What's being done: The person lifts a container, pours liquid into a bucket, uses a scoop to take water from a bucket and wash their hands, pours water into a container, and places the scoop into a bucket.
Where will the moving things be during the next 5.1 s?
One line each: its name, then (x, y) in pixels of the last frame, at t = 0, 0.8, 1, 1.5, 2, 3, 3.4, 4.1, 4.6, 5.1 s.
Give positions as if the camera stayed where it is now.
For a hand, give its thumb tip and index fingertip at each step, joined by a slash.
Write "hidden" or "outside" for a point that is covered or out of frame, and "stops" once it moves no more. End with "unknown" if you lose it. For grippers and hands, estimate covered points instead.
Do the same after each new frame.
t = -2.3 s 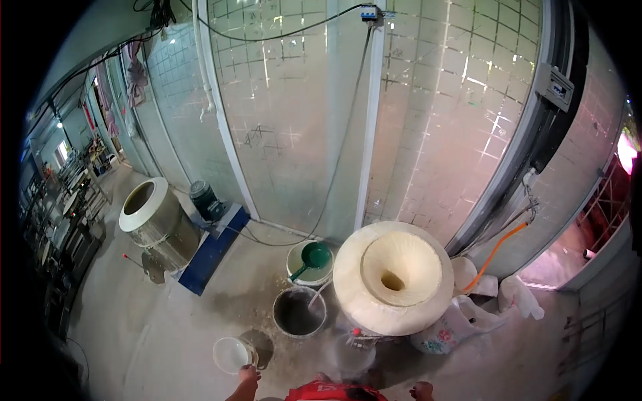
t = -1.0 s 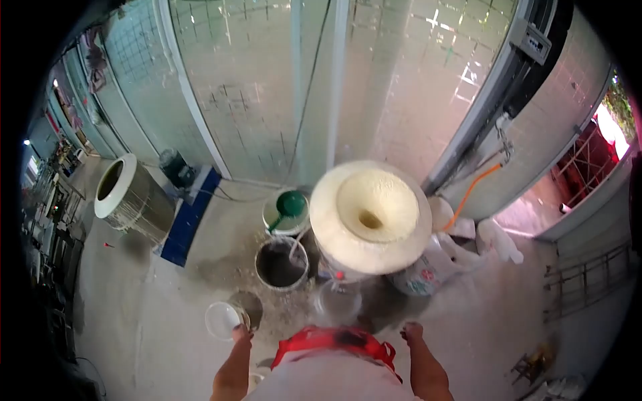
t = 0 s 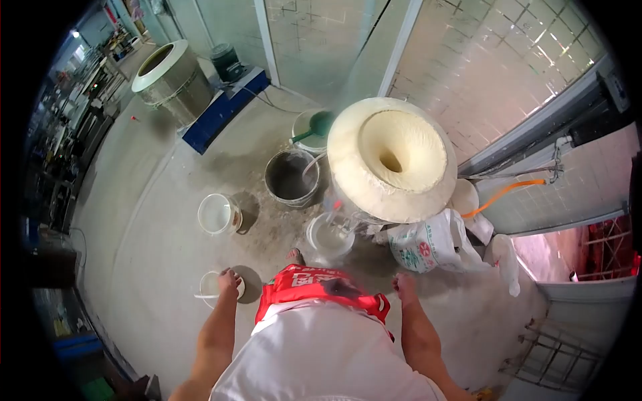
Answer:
left hand: (232, 271)/(231, 268) (245, 284)/(243, 280) (245, 288)/(244, 284) (242, 296)/(240, 293) (241, 300)/(239, 297) stops

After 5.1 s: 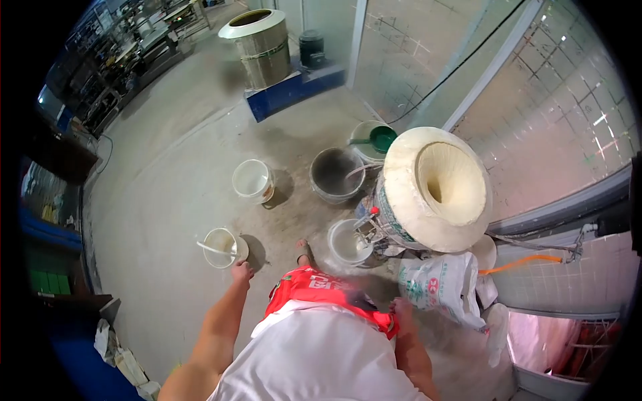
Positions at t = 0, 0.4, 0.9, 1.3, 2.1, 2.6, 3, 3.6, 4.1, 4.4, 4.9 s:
white plastic bucket: (254, 181) (254, 181) (254, 181) (254, 181) (258, 169) (261, 130) (292, 104) (327, 102) (339, 103) (346, 108) (350, 107)
left hand: (247, 263)/(247, 260) (246, 263)/(245, 259) (228, 232)/(229, 231) (226, 189)/(224, 190) (245, 170)/(243, 174) (244, 124)/(243, 128) (275, 94)/(274, 97) (316, 87)/(314, 90) (344, 86)/(341, 91) (356, 92)/(354, 96) (365, 96)/(362, 99)
right hand: (394, 302)/(394, 300) (392, 304)/(390, 305) (374, 288)/(373, 286) (313, 219)/(315, 219) (279, 184)/(281, 184) (276, 135)/(281, 140) (303, 118)/(312, 125) (328, 117)/(333, 123) (344, 126)/(341, 126) (352, 133)/(348, 132) (353, 136)/(350, 134)

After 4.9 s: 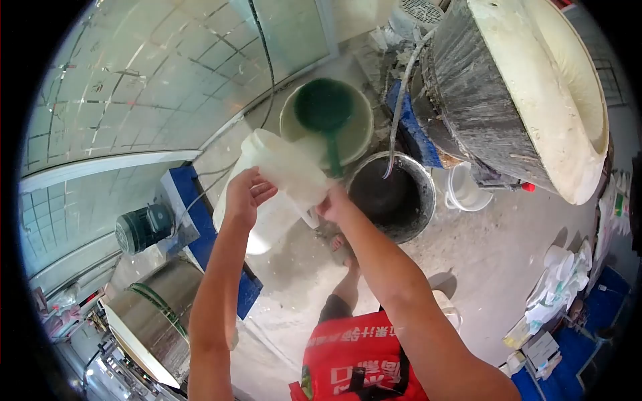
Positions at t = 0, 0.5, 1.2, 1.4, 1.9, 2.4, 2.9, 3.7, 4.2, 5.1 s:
white plastic bucket: (269, 190) (270, 183) (276, 179) (278, 186) (263, 247) (281, 265) (291, 275) stops
green plastic scoop: (324, 109) (324, 109) (324, 109) (324, 109) (324, 109) (324, 109) (327, 111) (333, 131) (340, 139) (308, 128)
left hand: (255, 168)/(260, 172) (262, 156)/(271, 157) (285, 148)/(295, 147) (271, 178)/(280, 176) (261, 288)/(265, 287) (294, 287)/(298, 283) (304, 297)/(313, 296) (265, 287)/(271, 285) (261, 285)/(269, 286) (270, 340)/(273, 337)
right hand: (326, 176)/(319, 182) (327, 172)/(321, 178) (329, 173)/(324, 174) (332, 176)/(324, 179) (297, 231)/(299, 214) (323, 169)/(329, 150) (340, 172)/(344, 172) (327, 210)/(347, 182) (331, 209)/(352, 188) (312, 164)/(313, 165)

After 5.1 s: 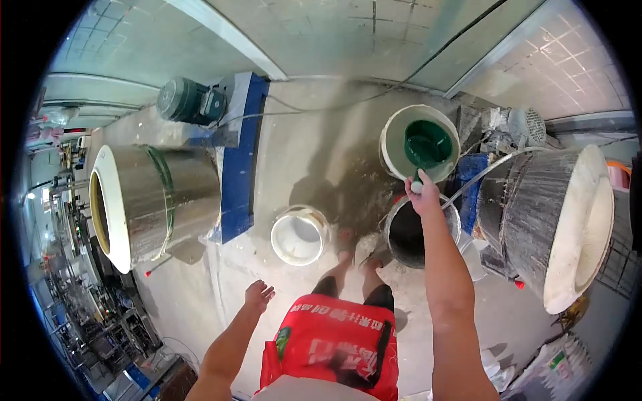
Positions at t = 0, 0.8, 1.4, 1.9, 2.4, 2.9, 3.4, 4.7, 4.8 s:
green plastic scoop: (427, 146) (446, 179) stops
left hand: (262, 282)/(263, 281) (295, 255)/(294, 255) (473, 350)/(476, 340) outside (553, 385)/(557, 385) (542, 339)/(541, 333) (465, 378)/(466, 376) (495, 386)/(493, 384) (508, 381)/(507, 379)
right hand: (418, 174)/(417, 175) (394, 376)/(398, 375) (396, 396)/(397, 395) (509, 390)/(512, 386) (546, 365)/(546, 361) (530, 350)/(529, 351) (559, 328)/(560, 326) (550, 294)/(547, 288) (551, 294)/(547, 292)

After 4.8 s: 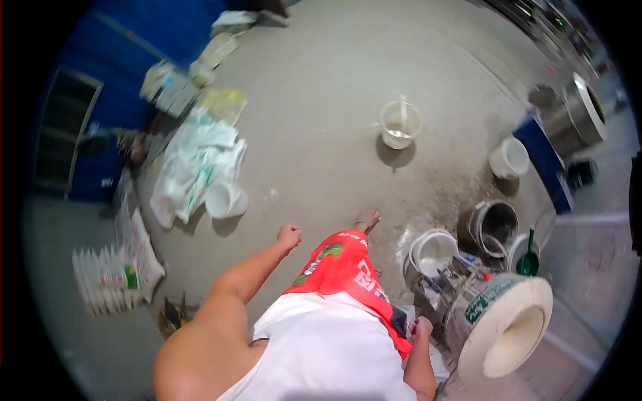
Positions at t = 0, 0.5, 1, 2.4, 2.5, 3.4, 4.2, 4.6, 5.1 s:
left hand: (299, 232)/(301, 232) (255, 274)/(256, 277) (249, 247)/(246, 252) (399, 189)/(400, 189) (414, 187)/(416, 187) (402, 209)/(401, 207) (436, 227)/(437, 227) (415, 216)/(414, 214) (418, 219)/(417, 216)
right hand: (418, 319)/(419, 316) (411, 292)/(414, 287) (363, 354)/(362, 354) (380, 350)/(379, 349) (381, 348)/(380, 347) (375, 345)/(373, 345) (374, 359)/(377, 357) (377, 358)/(378, 356) (387, 357)/(385, 356)

